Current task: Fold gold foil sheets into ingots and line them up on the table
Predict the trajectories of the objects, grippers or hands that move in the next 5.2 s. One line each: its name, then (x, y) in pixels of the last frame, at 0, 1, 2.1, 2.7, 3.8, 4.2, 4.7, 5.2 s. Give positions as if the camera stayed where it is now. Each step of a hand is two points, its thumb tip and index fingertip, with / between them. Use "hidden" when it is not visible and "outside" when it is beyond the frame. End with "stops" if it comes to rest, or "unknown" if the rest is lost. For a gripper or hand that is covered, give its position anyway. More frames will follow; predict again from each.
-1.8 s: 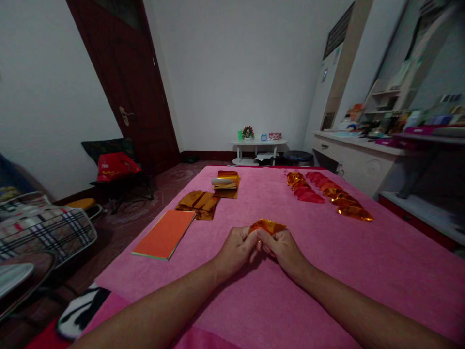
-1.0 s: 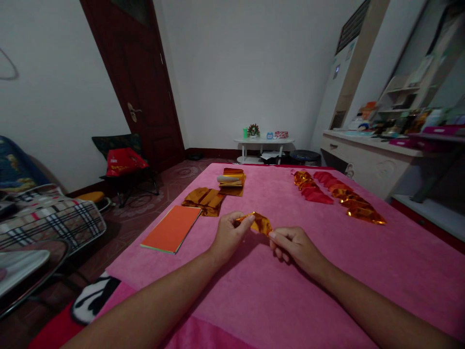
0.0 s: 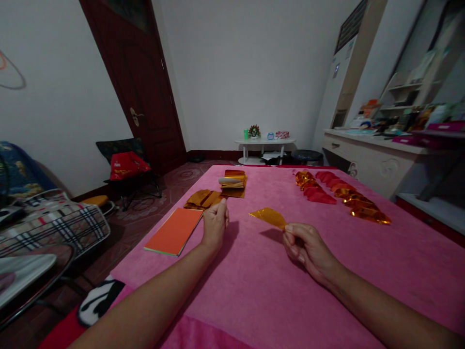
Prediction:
gold foil sheet with gray backing: (269, 217) (264, 231) (260, 222) (263, 221) (263, 233) (263, 238) (260, 233) (260, 235)
left hand: (228, 201)/(230, 222) (258, 222)/(261, 229) (257, 229)/(256, 212) (257, 225)/(259, 221) (256, 227)/(258, 216) (259, 227)/(259, 227) (251, 217)/(249, 230) (254, 219)/(253, 231)
right hand: (285, 227)/(292, 246) (276, 228)/(277, 232) (276, 228)/(269, 224) (278, 229)/(274, 225) (281, 240)/(270, 236) (268, 241)/(266, 229) (274, 233)/(268, 230) (270, 243)/(266, 231)

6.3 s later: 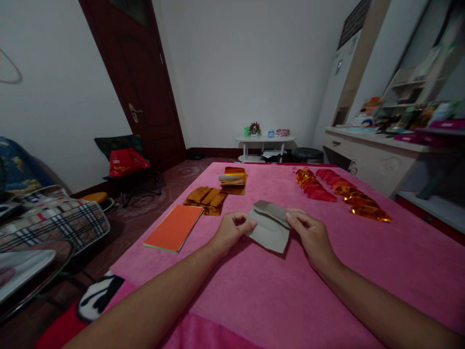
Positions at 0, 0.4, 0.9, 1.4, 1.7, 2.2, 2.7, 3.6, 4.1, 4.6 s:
gold foil sheet with gray backing: (269, 226) (259, 221) (276, 204) (274, 212) (271, 220) (270, 221) (269, 220) (270, 223) (269, 222) (264, 216)
left hand: (258, 222)/(255, 228) (246, 211)/(247, 213) (252, 215)/(244, 202) (265, 220)/(267, 227) (268, 223)/(264, 228) (259, 218)/(262, 226) (258, 218)/(261, 225) (261, 219)/(263, 227) (263, 223)/(262, 215) (263, 221)/(258, 214)
right hand: (288, 216)/(284, 220) (277, 225)/(280, 228) (285, 218)/(286, 216) (267, 231)/(262, 224) (281, 218)/(277, 219) (284, 219)/(280, 227) (283, 220)/(280, 229) (278, 223)/(272, 221) (281, 218)/(277, 229) (275, 229)/(275, 215)

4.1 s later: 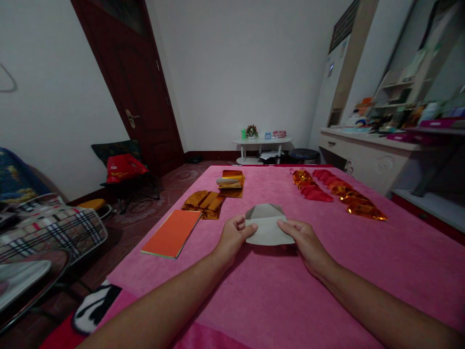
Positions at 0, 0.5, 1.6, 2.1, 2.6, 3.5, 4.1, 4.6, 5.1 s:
gold foil sheet with gray backing: (267, 225) (262, 219) (261, 220) (271, 228) (267, 231) (269, 235) (276, 236) (271, 230) (270, 231)
left hand: (261, 226)/(259, 217) (261, 223)/(256, 217) (258, 224)/(257, 219) (266, 232)/(264, 225) (261, 222)/(255, 218) (275, 213)/(287, 206) (276, 260)/(276, 243) (268, 240)/(269, 246) (259, 237)/(255, 234)
right hand: (278, 220)/(275, 231) (273, 231)/(272, 217) (281, 219)/(279, 233) (281, 220)/(275, 226) (274, 228)/(272, 232) (283, 222)/(287, 209) (307, 243)/(291, 235) (287, 238)/(291, 241) (284, 232)/(288, 234)

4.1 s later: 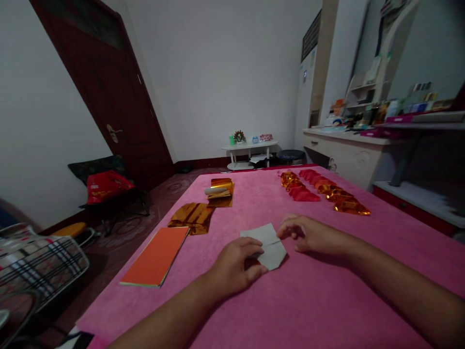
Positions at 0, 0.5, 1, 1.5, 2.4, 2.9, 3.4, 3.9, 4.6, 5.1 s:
gold foil sheet with gray backing: (266, 245) (261, 240) (261, 240) (259, 240) (265, 254) (260, 248) (254, 240) (255, 241) (253, 236) (254, 234)
left hand: (268, 273)/(267, 254) (258, 252)/(260, 258) (250, 249)/(245, 246) (253, 251)/(241, 221) (252, 247)/(250, 248) (255, 246)/(249, 250) (242, 232)/(239, 242) (248, 231)/(245, 232) (252, 254)/(256, 251) (253, 245)/(253, 249)
right hand: (298, 249)/(281, 242) (278, 246)/(281, 249) (275, 239)/(279, 241) (275, 245)/(277, 244) (275, 242)/(274, 246) (260, 246)/(265, 255) (265, 247)/(271, 257) (270, 240)/(263, 241) (271, 259)/(260, 253) (267, 250)/(265, 253)

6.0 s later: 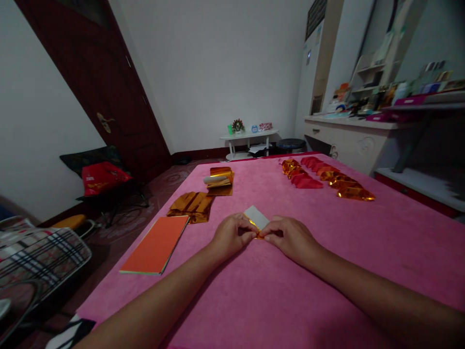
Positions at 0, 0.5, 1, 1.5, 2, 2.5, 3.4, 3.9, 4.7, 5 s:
gold foil sheet with gray backing: (256, 221) (255, 220) (256, 222) (265, 224) (268, 229) (267, 229) (272, 232) (282, 235) (275, 254) (261, 235)
left hand: (255, 234)/(259, 234) (256, 238)/(257, 241) (256, 239)/(258, 239) (257, 234)/(260, 234) (263, 251)/(266, 247) (265, 253)/(267, 251) (272, 260)/(270, 255) (266, 243)/(260, 245) (265, 236)/(260, 234) (265, 221)/(262, 216)
right hand: (269, 237)/(262, 237) (273, 239)/(264, 240) (273, 221)/(266, 221) (279, 231)/(267, 231) (277, 238)/(272, 244) (277, 240)/(275, 244) (269, 217)/(267, 212) (284, 221)/(283, 222) (295, 262)/(289, 254) (274, 254)/(267, 251)

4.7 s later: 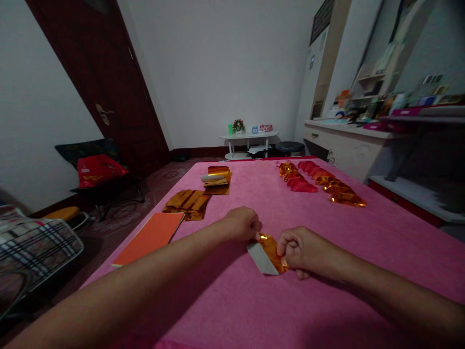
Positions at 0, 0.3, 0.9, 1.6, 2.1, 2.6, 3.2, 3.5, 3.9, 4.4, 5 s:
gold foil sheet with gray backing: (267, 254) (254, 235) (257, 232) (256, 232) (257, 229) (255, 232) stops
left hand: (258, 236)/(253, 234) (259, 221)/(256, 216) (254, 253)/(259, 247) (254, 251)/(259, 243) (253, 241)/(260, 239) (247, 242)/(255, 246) (249, 253)/(254, 249) (249, 244)/(249, 247) (248, 246)/(249, 243) (246, 245)/(249, 244) (245, 236)/(246, 225)
right hand: (285, 262)/(280, 255) (265, 254)/(259, 251) (271, 255)/(263, 253) (269, 252)/(264, 251) (274, 245)/(271, 251) (266, 250)/(256, 251) (264, 250)/(259, 252) (264, 241)/(264, 248) (263, 242)/(260, 245) (261, 248)/(253, 253) (261, 248)/(250, 250)

